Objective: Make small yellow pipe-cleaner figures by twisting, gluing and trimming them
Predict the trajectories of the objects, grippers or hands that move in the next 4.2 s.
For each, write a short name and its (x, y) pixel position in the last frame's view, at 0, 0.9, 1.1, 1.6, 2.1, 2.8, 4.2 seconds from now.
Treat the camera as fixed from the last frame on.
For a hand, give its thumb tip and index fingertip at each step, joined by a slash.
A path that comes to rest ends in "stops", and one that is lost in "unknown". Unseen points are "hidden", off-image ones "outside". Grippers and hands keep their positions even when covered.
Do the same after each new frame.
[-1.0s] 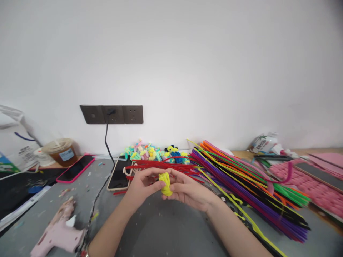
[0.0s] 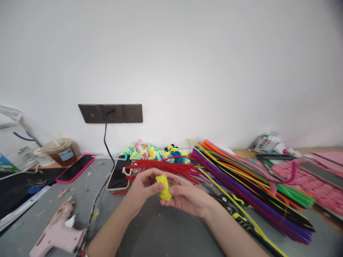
small yellow pipe-cleaner figure: (164, 188) (167, 180) (167, 180) (165, 180) (163, 173) stops
left hand: (165, 185)/(165, 178) (165, 185)/(166, 169) (165, 184)/(166, 169) (162, 179)/(164, 170) (161, 176)/(159, 168) (164, 179)/(158, 171) (165, 179)/(159, 172)
right hand: (167, 192)/(161, 177) (170, 181)/(163, 174) (171, 182)/(164, 174) (169, 179)/(165, 172) (167, 180)/(167, 171) (165, 178)/(167, 173) (171, 179)/(170, 174)

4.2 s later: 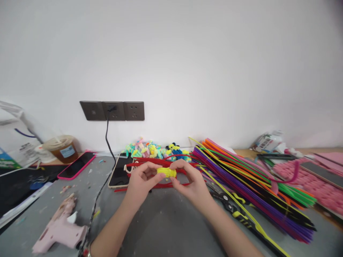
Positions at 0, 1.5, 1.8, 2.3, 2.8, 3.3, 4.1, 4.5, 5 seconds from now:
right hand: (173, 177)/(172, 172) (172, 179)/(172, 177) (172, 179)/(173, 178) (172, 180)/(172, 179) (172, 181)/(172, 181) (172, 181)/(174, 179) (173, 181)/(173, 182) stops

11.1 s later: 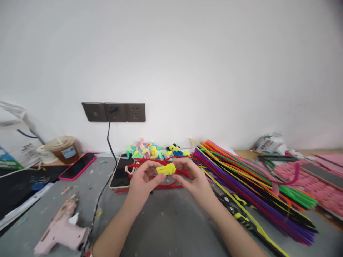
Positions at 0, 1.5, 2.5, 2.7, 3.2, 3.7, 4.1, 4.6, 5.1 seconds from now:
small yellow pipe-cleaner figure: (166, 169) (171, 175) (169, 172) (169, 172) (169, 172) (170, 173) (169, 171) stops
left hand: (168, 176)/(161, 169) (176, 183)/(173, 179) (169, 174)/(168, 166) (169, 174)/(169, 167) (169, 174)/(169, 169) (169, 173)/(169, 169) stops
right hand: (172, 175)/(173, 164) (176, 169)/(170, 166) stops

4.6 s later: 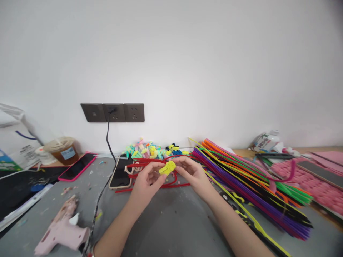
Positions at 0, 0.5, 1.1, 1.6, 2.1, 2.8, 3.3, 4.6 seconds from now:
long yellow pipe cleaner: (225, 164) (225, 164) (225, 164) (225, 164) (225, 164) (228, 163) (259, 154) (222, 178)
left hand: (167, 175)/(165, 168) (167, 174)/(165, 168) (167, 170)/(169, 174) (167, 173)/(169, 171) (170, 177)/(166, 170) (170, 175)/(166, 171) (169, 173)/(166, 171) (173, 176)/(171, 170)
right hand: (175, 167)/(172, 164) (175, 167)/(172, 164) (176, 166)/(175, 167) (177, 166)/(174, 165) (202, 153)/(202, 159) (221, 159)/(222, 162) (248, 140)/(229, 159) (182, 173)/(186, 175)

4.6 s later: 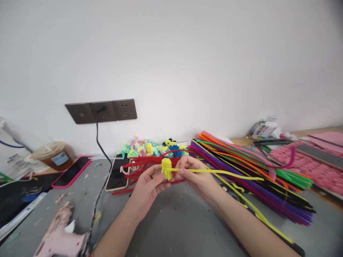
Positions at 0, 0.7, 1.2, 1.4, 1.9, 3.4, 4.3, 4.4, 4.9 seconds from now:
small yellow pipe-cleaner figure: (167, 168) (169, 170) (169, 171) (168, 172) (168, 174) (164, 173) (178, 194) (176, 193) (164, 179)
long yellow pipe cleaner: (219, 172) (228, 176) (230, 182) (230, 183) (241, 189) (195, 160) (200, 135) (210, 145) (223, 182)
left hand: (168, 174)/(167, 167) (170, 176)/(168, 169) (172, 178)/(169, 171) (172, 179)/(169, 171) (174, 180)/(169, 174) (168, 177)/(165, 173) (177, 201)/(176, 201) (175, 200)/(175, 199) (170, 185)/(164, 187)
right hand: (178, 170)/(182, 171) (175, 169)/(177, 170) (175, 170)/(179, 173) (174, 173)/(180, 175) (173, 173)/(179, 177) (181, 163)/(186, 166) (172, 174)/(175, 174) (172, 175)/(174, 177) (171, 183)/(167, 193)

